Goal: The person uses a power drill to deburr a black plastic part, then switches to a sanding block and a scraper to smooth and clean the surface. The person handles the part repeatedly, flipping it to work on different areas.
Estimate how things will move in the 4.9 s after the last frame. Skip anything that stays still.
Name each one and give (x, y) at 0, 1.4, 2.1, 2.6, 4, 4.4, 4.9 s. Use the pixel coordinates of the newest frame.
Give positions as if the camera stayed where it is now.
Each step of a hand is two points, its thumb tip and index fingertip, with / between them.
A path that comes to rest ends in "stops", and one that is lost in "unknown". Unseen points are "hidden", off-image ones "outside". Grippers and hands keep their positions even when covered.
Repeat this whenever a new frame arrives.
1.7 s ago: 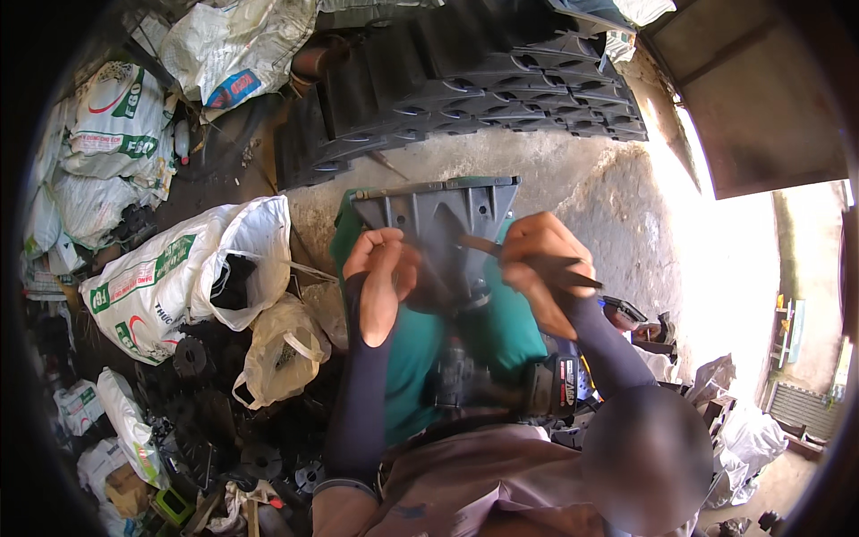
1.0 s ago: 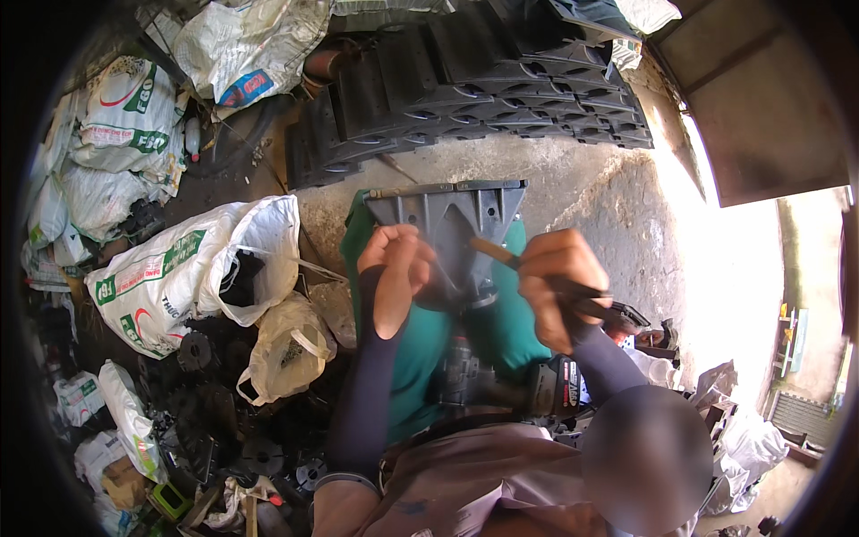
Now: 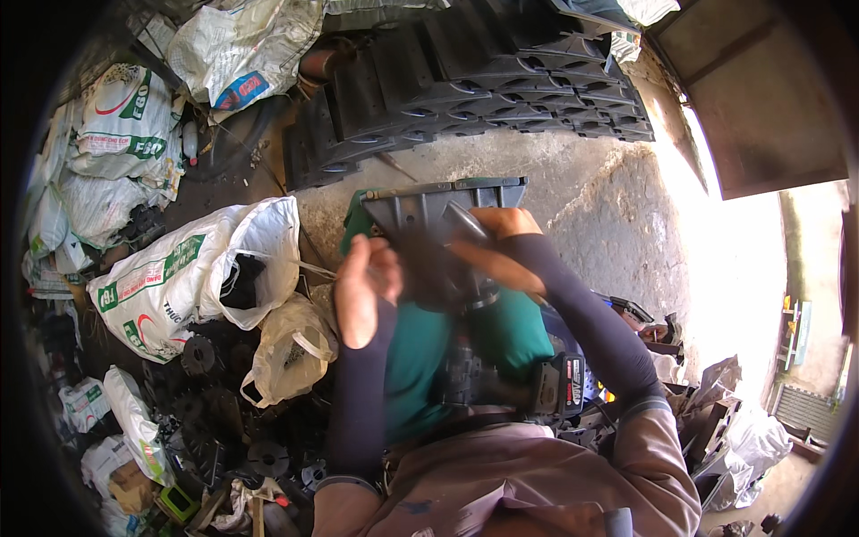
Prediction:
long-nose pliers with yellow handle: (472, 235) (467, 236) (527, 256) (518, 297) (499, 268) (473, 263) (459, 270)
small metal fasteners: hidden hidden (381, 250) (390, 254) hidden (383, 281) (391, 272)
left hand: (362, 242)/(377, 246) (382, 267)/(391, 252) (383, 250)/(389, 230) (388, 237)/(397, 225) (453, 273)/(449, 296) (385, 258)/(396, 247) (388, 279)/(396, 241)
right hand: (459, 251)/(462, 239) (458, 243)/(466, 232) (493, 267)/(495, 246) (482, 286)/(475, 263) (471, 287)/(463, 277) (471, 274)/(473, 267) (472, 281)/(468, 276)

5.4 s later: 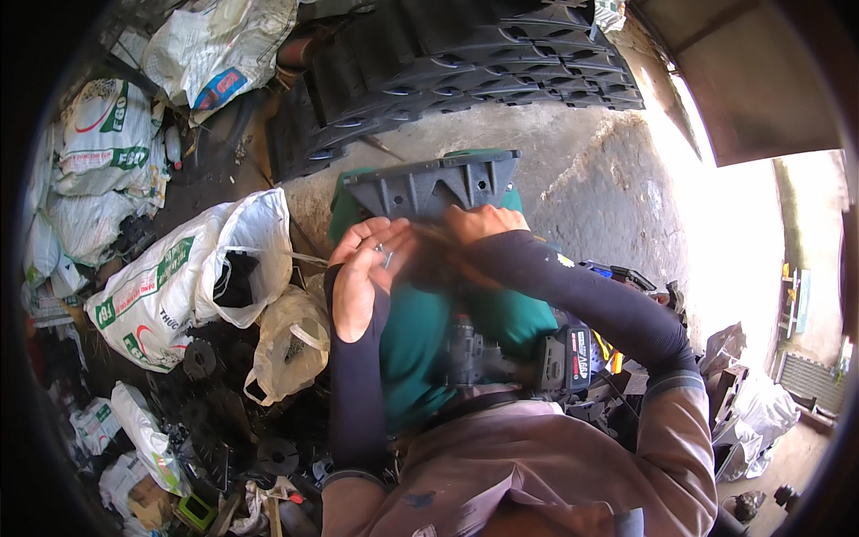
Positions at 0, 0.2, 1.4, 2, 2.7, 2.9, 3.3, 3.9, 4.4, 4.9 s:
long-nose pliers with yellow handle: (448, 239) (512, 221) (545, 300) (546, 310) (535, 246) (515, 244) stops
small metal fasteners: (384, 254) (364, 271) hidden hidden (376, 248) (380, 256) (388, 271) hidden hidden hidden
left hand: (379, 256)/(385, 222) (352, 274)/(357, 242) (410, 198)/(417, 207) (409, 197)/(417, 203) (370, 254)/(375, 238) (372, 273)/(379, 251) (385, 273)/(391, 261) (408, 278)/(409, 266) (411, 278)/(406, 274) (418, 278)/(409, 278)
right hand: (459, 257)/(465, 238) (499, 239)/(502, 226) (502, 297)/(501, 271) (501, 298)/(497, 274) (506, 260)/(503, 245) (494, 253)/(492, 239) (491, 252)/(489, 236) stops

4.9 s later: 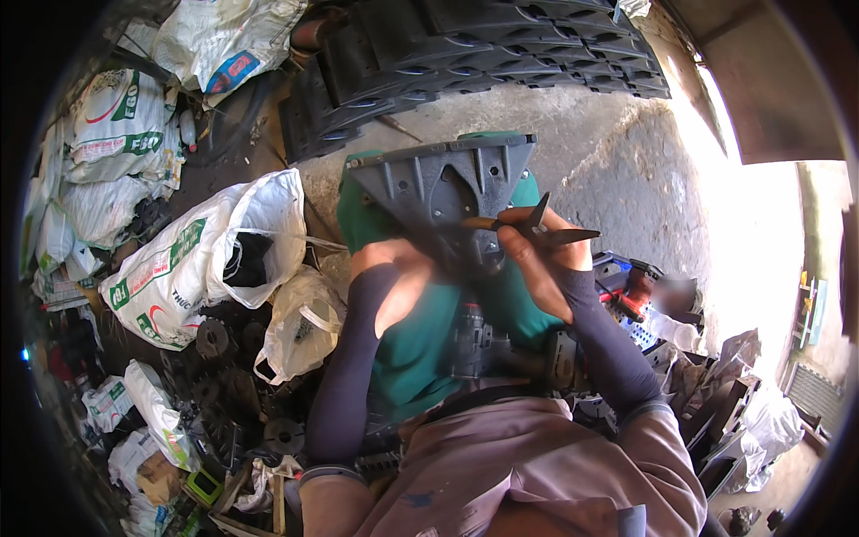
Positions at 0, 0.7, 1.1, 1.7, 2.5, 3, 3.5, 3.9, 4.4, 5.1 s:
long-nose pliers with yellow handle: (530, 234) (532, 236) (533, 233) (537, 269) (529, 334) (481, 299) (495, 311) (495, 299) (482, 293) (514, 336)
left hand: (426, 264)/(417, 263) (425, 260)/(409, 255) (430, 261)/(424, 263) (431, 257)/(426, 263) (418, 242)/(427, 261) (419, 242)/(418, 266) (417, 234)/(412, 273) (417, 231)/(419, 272) (424, 231)/(429, 268) (420, 224)/(419, 268)
right hand: (501, 237)/(501, 220) (497, 239)/(497, 223) (502, 238)/(502, 221) (512, 278)/(505, 259) (485, 327)/(487, 296) (474, 310)/(465, 286) (462, 310)/(449, 277) (482, 312)/(480, 285) (480, 311)/(475, 284) (469, 313)/(467, 284)

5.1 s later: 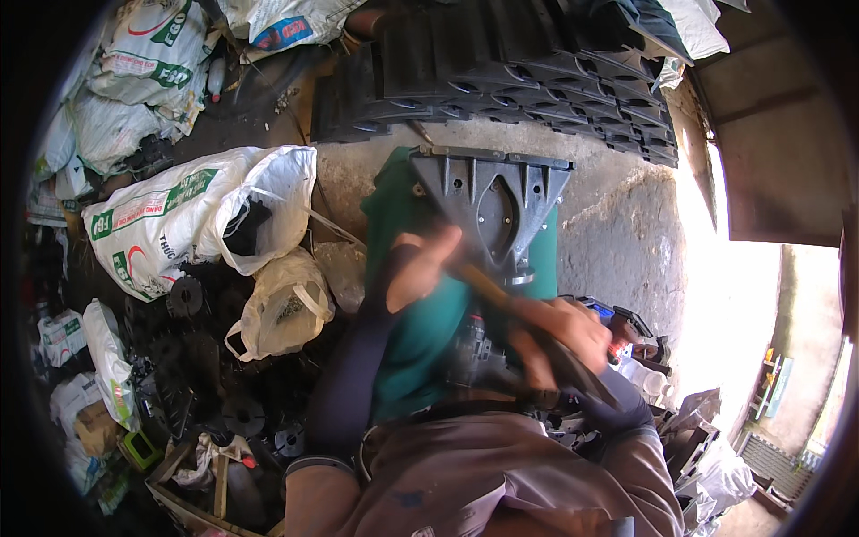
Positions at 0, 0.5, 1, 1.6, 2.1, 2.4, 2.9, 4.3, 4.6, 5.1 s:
long-nose pliers with yellow handle: (544, 341) (550, 345) (535, 314) (542, 306) (570, 256) (577, 260) (533, 256) (503, 263) (563, 258) (575, 247)
small metal fasteners: hidden hidden hidden hidden (380, 257) (388, 255) hidden hidden (419, 220) hidden
left hand: (454, 229)/(442, 270) (452, 229)/(442, 271) (451, 235)/(443, 269) (450, 232)/(446, 266) (375, 259)/(388, 228) (389, 259)/(398, 228) (438, 262)/(447, 232) (448, 273)/(457, 263) (420, 225)/(421, 219) (426, 229)/(430, 219)
right hand: (503, 316)/(512, 287) (506, 321)/(512, 298) (512, 319)/(516, 290) (526, 308)/(533, 281) (551, 252)/(552, 237) (554, 253)/(554, 242) (509, 278)/(504, 266) (484, 272)/(473, 290) (563, 235)/(534, 240) (567, 242)/(554, 240)

